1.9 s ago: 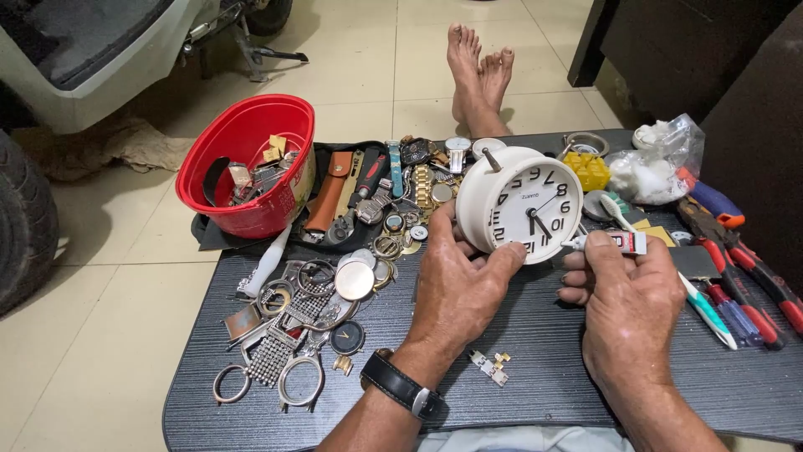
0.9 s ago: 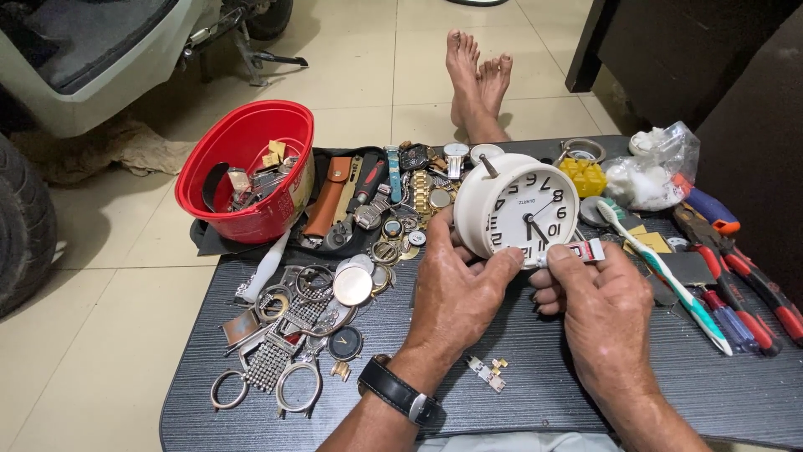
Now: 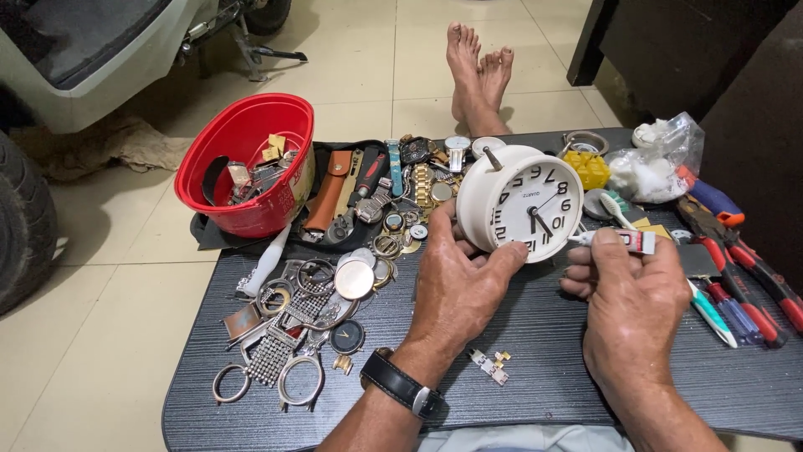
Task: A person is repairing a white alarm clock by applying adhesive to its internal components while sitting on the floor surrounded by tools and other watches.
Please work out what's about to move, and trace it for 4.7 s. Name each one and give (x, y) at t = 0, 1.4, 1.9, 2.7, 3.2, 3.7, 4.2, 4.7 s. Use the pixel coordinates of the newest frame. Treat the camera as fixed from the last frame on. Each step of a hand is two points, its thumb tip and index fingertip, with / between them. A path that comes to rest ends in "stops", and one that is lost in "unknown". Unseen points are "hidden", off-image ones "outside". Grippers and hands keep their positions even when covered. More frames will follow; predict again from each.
small red and white glue tube: (620, 240) (580, 246) (570, 245) (579, 244) (599, 244) (604, 243) (588, 245) (607, 240)
left hand: (517, 253)/(464, 199) (508, 240)/(462, 185) (515, 243)/(463, 187) stops
right hand: (605, 234)/(611, 236) (564, 247)/(559, 246) (553, 248)/(551, 247) (562, 249)/(560, 245) (581, 244)/(584, 248) (587, 242)/(587, 246) (571, 249)/(570, 252) (593, 237)/(584, 239)

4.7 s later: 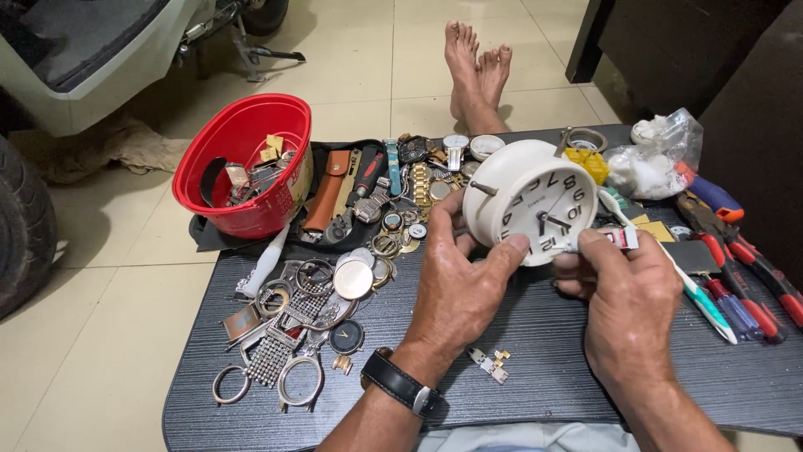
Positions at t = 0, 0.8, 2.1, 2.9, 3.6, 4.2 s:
small red and white glue tube: (607, 239) (618, 235) (578, 244) (624, 238) (575, 244) (582, 242)
right hand: (593, 236)/(585, 238) (608, 232)/(603, 230) (560, 248)/(564, 257) (606, 235)/(609, 240) (559, 248)/(561, 256) (565, 246)/(569, 255)

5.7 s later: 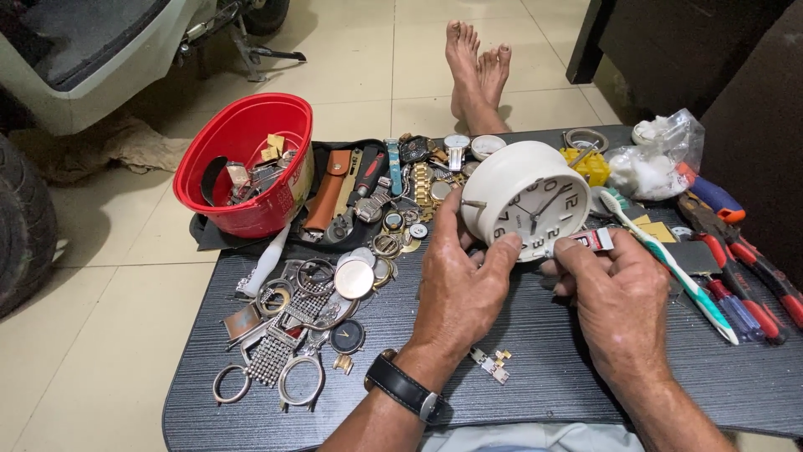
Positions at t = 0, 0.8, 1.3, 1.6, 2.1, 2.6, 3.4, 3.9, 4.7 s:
white alarm clock: (526, 201) (527, 200) (526, 200) (526, 200) (526, 200) (530, 200) (518, 199) (512, 202) (509, 203)
small red and white glue tube: (583, 241) (570, 243) (598, 238) (608, 238) (589, 240) (561, 241) (582, 242) (582, 240) (568, 243)
left hand: (509, 243)/(460, 187) (510, 246)/(460, 190) (511, 245)/(460, 188) (511, 245)/(461, 189) (511, 243)/(460, 189) (513, 244)/(463, 193) (498, 248)/(453, 180) (496, 254)/(452, 175) (495, 255)/(449, 188)
right hand: (565, 247)/(566, 250) (551, 252)/(557, 256) (578, 242)/(582, 249) (591, 237)/(590, 242) (572, 246)/(572, 253) (542, 250)/(543, 253) (567, 247)/(562, 249) (570, 245)/(563, 241) (552, 250)/(553, 249)

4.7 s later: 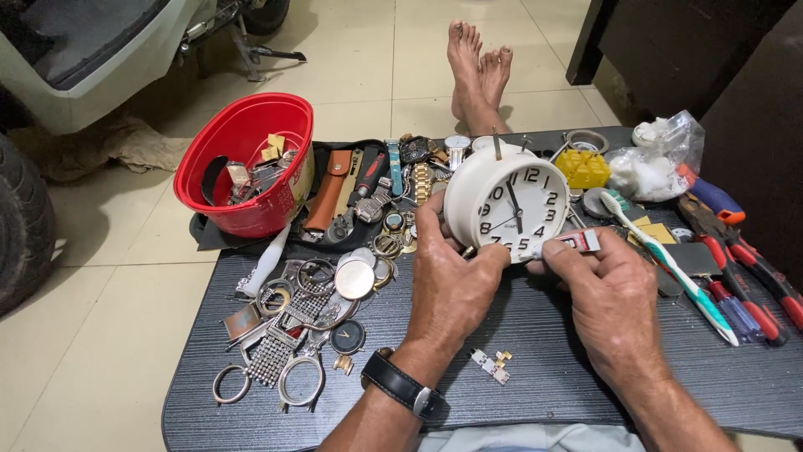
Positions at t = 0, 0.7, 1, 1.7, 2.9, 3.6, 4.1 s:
small red and white glue tube: (567, 244) (589, 240) (581, 240) (578, 242) (569, 245) (597, 240) (616, 223)
left hand: (494, 255)/(448, 188) (497, 254)/(452, 187) (498, 254)/(450, 184) (492, 238)/(454, 184) (493, 236)/(457, 185) (492, 252)/(456, 196) (504, 227)/(463, 191)
right hand: (551, 250)/(552, 249) (572, 246)/(571, 247) (563, 247)/(562, 247) (559, 247)/(559, 249) (551, 249)/(555, 249) (580, 240)/(572, 236) (605, 221)/(598, 217)

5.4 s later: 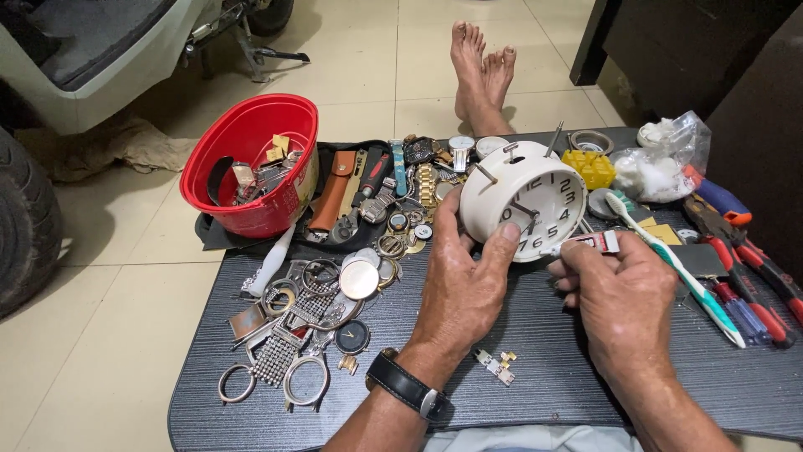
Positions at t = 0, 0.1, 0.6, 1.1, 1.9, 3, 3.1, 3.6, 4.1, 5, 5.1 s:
small red and white glue tube: (590, 244) (598, 243) (587, 244) (597, 241) (591, 244) (572, 247) (582, 245) (592, 245) (574, 246) (587, 243) (594, 242)
left hand: (508, 232)/(464, 186) (508, 232)/(464, 185) (507, 232)/(464, 184) (509, 233)/(465, 194) (507, 256)/(456, 192) (507, 260)/(460, 194) (509, 260)/(457, 195) (508, 259)/(457, 182) (509, 244)/(463, 196) (516, 252)/(467, 205) (515, 252)/(468, 206)
right hand: (571, 250)/(574, 252) (580, 245)/(581, 248) (569, 249)/(571, 251) (577, 244)/(574, 242) (573, 247)/(571, 251) (555, 254)/(558, 258) (568, 252)/(568, 256) (576, 249)/(573, 252) (556, 251)/(554, 255) (568, 251)/(572, 254) (576, 248)/(579, 251)

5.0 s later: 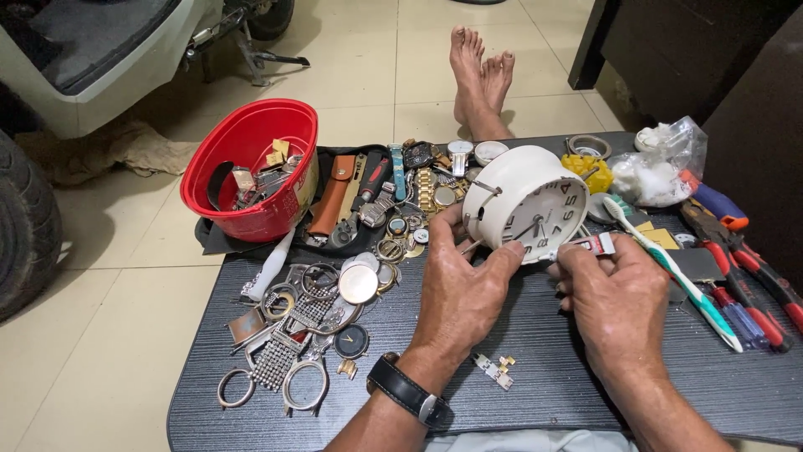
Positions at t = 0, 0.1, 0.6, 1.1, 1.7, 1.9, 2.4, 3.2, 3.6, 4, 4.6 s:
white alarm clock: (526, 205) (526, 204) (525, 204) (528, 206) (513, 209) (514, 209) (517, 207) (515, 204) stops
small red and white glue tube: (586, 246) (593, 245) (581, 247) (603, 245) (596, 249) (595, 248) (567, 250) (578, 247) (584, 246) (608, 240) (593, 245)
left hand: (516, 255)/(467, 208) (514, 255)/(467, 209) (514, 252)/(466, 207) (514, 253)/(467, 199) (514, 238)/(467, 218) (510, 238)/(463, 216) (510, 238)/(460, 207) (511, 236)/(462, 210) (506, 232)/(460, 210) stops
right hand: (567, 254)/(571, 257) (575, 251)/(578, 254) (562, 253)/(566, 258) (585, 247)/(585, 251) (580, 250)/(578, 253) (579, 250)/(578, 251) (548, 258)/(547, 259) (555, 253)/(560, 256) (568, 249)/(568, 253) (592, 238)/(592, 240) (576, 246)/(578, 248)

